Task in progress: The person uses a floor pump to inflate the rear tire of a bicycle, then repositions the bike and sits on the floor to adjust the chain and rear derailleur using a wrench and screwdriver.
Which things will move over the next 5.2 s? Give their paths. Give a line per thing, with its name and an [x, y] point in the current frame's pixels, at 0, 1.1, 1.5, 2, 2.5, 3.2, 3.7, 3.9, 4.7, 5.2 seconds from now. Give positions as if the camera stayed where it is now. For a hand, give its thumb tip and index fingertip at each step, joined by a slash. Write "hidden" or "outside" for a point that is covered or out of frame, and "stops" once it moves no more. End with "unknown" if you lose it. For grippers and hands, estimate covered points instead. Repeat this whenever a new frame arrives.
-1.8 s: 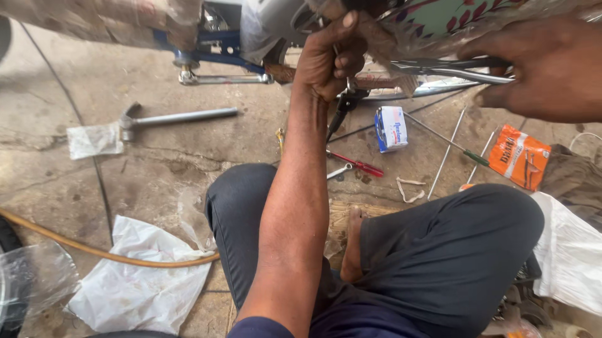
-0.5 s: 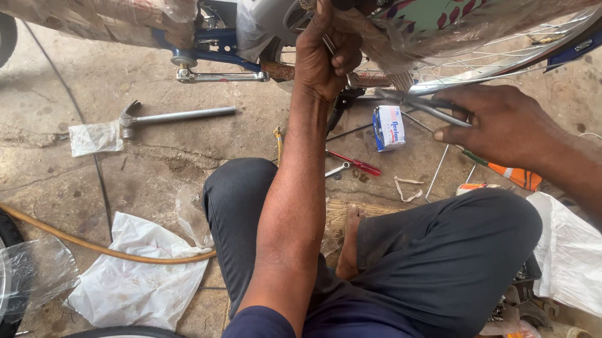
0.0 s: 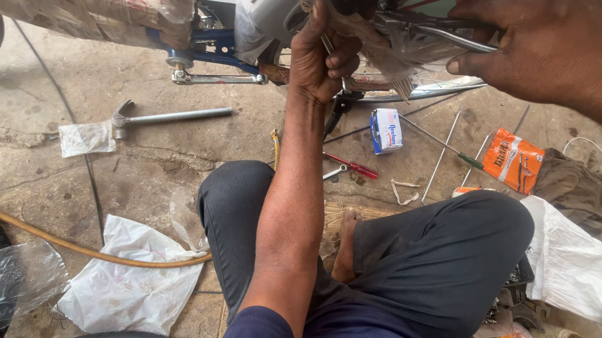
metal pliers: [440, 31] [327, 177] stops
small open-ended steel wrench: [332, 53] [327, 64] [328, 67] [337, 70] [350, 72] [367, 75] [397, 53] [401, 45] [393, 30] [393, 21]
left hand: [313, 11]/[343, 12] [304, 19]/[346, 26] [308, 22]/[346, 29] [313, 36]/[326, 25] [356, 56]/[336, 37] [335, 40]/[337, 28] [335, 29]/[340, 43] [344, 28]/[347, 35] [341, 27]/[342, 16] [347, 28]/[345, 11]
right hand: [457, 73]/[464, 18] [365, 23]/[377, 23] [373, 16]/[381, 27] [367, 39]/[369, 39] [362, 95]/[349, 95] [368, 88]/[365, 74] [398, 70]/[397, 65] [413, 54]/[413, 59] [429, 33]/[408, 25] [425, 30]/[415, 28]

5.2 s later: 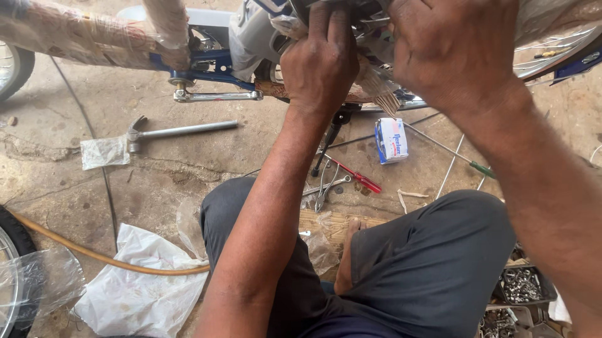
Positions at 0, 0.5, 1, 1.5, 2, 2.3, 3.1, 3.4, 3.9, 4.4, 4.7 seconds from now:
small open-ended steel wrench: [384, 21] [364, 49] [372, 80] [400, 63] [332, 36] [324, 42] [389, 60] [376, 67] [370, 16] [364, 15] [361, 14]
left hand: [339, 26]/[335, 8] [340, 27]/[337, 6] [327, 8]/[328, 9] [277, 28]/[275, 26] [268, 34]/[291, 21] [265, 46]/[279, 28] [336, 44]/[304, 32] [333, 45]/[303, 31] [325, 41]/[305, 30] [338, 30]/[325, 21] [322, 24]/[306, 14]
right hand: [420, 30]/[408, 28] [376, 65]/[367, 61] [381, 90]/[377, 88] [386, 77]/[379, 65] [318, 56]/outside [304, 56]/[307, 25] [387, 71]/[383, 57] [378, 71]/[379, 55] [385, 17]/[384, 15] [395, 16]/[395, 14] [388, 14]/[397, 17]

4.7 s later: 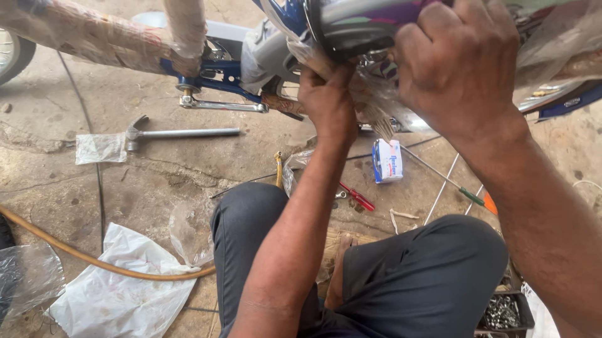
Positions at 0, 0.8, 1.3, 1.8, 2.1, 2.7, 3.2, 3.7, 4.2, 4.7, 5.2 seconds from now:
metal pliers: [332, 202] [332, 202] [332, 202] [332, 202] [332, 202] [332, 202] [332, 202] [332, 202] [332, 202] [314, 180] [353, 127]
small open-ended steel wrench: [389, 53] [415, 104] [394, 75] [389, 72] [387, 70] [370, 78] [378, 74] [376, 60] [370, 83] [365, 102] [361, 117]
left hand: [349, 56]/[335, 47] [344, 78]/[346, 43] [342, 73]/[345, 38] [342, 68]/[336, 46] [338, 71]/[340, 42] [344, 69]/[345, 42] [343, 65]/[344, 42] [341, 65]/[341, 42] [338, 124]/[343, 115] [316, 168]/[311, 155] [348, 150]/[339, 161]
right hand: [414, 55]/[422, 58] [420, 96]/[429, 96] [408, 79]/[412, 76] [393, 75]/[396, 71] [397, 72]/[399, 62] [378, 77]/[374, 78] [393, 79]/[384, 59] [395, 76]/[383, 68] [328, 208]/[328, 209] [318, 200]/[310, 196] [347, 126]/[345, 129]

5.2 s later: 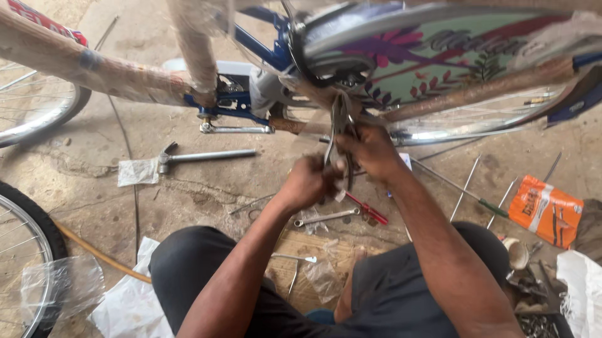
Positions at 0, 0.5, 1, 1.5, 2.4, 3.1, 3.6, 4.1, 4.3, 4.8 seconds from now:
metal pliers: [339, 139] [341, 120] [341, 119] [338, 108] [358, 107] [324, 59] [336, 83] [348, 107] [341, 108] [322, 107]
small open-ended steel wrench: [352, 130] [353, 120] [361, 114] [352, 126] [365, 129] [325, 66] [334, 90] [344, 115] [348, 125] [338, 129]
left hand: [341, 161]/[337, 172] [334, 149]/[341, 153] [345, 153]/[351, 144] [320, 150]/[331, 137] [335, 144]/[346, 136] [318, 102]/[327, 89] [306, 86]/[317, 74] [319, 142]/[328, 132] [317, 141]/[331, 132] [313, 138]/[321, 134]
right hand: [338, 138]/[338, 141] [338, 129]/[337, 131] [343, 122]/[342, 127] [339, 130]/[339, 131] [358, 123]/[361, 119] [320, 84]/[323, 73] [312, 79]/[313, 76] [345, 111]/[346, 108] [336, 115]/[335, 114] [329, 115]/[332, 114]

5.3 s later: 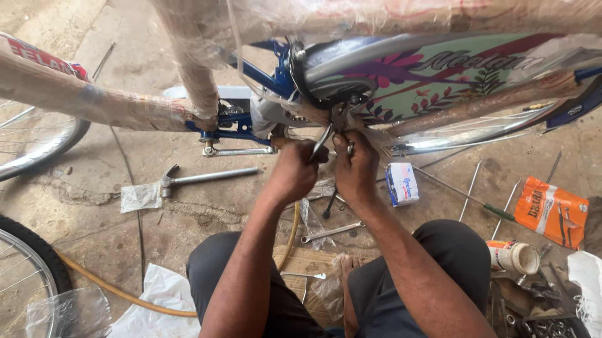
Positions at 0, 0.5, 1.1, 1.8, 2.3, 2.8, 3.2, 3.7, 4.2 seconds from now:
metal pliers: [333, 130] [347, 147] [389, 128] [400, 119] [389, 127] [358, 119] [352, 117] [361, 117] [359, 117]
small open-ended steel wrench: [350, 149] [364, 150] [387, 120] [390, 107] [363, 206] hidden hidden hidden hidden
left hand: [316, 161]/[324, 161] [354, 189]/[359, 173] [382, 158]/[377, 141] [361, 135]/[377, 123] [364, 143]/[382, 126] [367, 153]/[373, 132] [369, 155]/[378, 141] [374, 162]/[378, 138] [374, 165]/[379, 142]
right hand: [337, 136]/[339, 137] [353, 146]/[351, 144] [373, 114]/[369, 122] [373, 106]/[366, 117] [354, 196]/[351, 200] [391, 128]/[383, 123] [386, 102]/[385, 101] [381, 105]/[379, 109] [369, 127]/[366, 127]

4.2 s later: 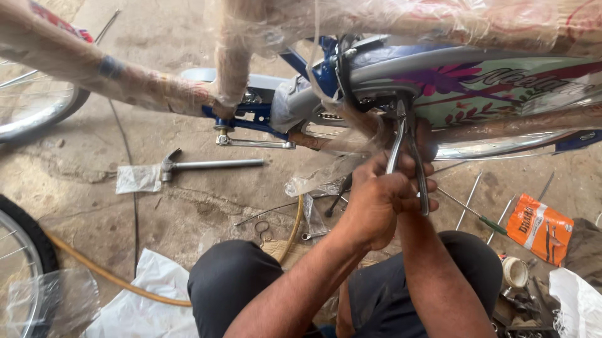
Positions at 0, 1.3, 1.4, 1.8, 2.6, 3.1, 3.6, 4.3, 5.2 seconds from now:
metal pliers: [406, 146] [339, 202] [339, 210] [328, 237] stops
small open-ended steel wrench: hidden [392, 172] [397, 172] [549, 128] [370, 130] [378, 133] [349, 139] [384, 129] [367, 121]
left hand: [405, 191]/[411, 168] [321, 206]/[318, 207] [325, 206]/[321, 202] [347, 121]/[342, 114] [304, 116]/[312, 117] [333, 119]/[303, 95] [322, 115]/[303, 94] [319, 120]/[340, 116] [338, 136]/[337, 131]
right hand: [394, 146]/[391, 146] [391, 178]/[389, 170] [402, 179]/[398, 174] [528, 127]/[526, 121] [369, 141]/[368, 136] [378, 140]/[386, 115] [325, 150]/[363, 98] [386, 137]/[382, 127] [392, 131]/[392, 129]

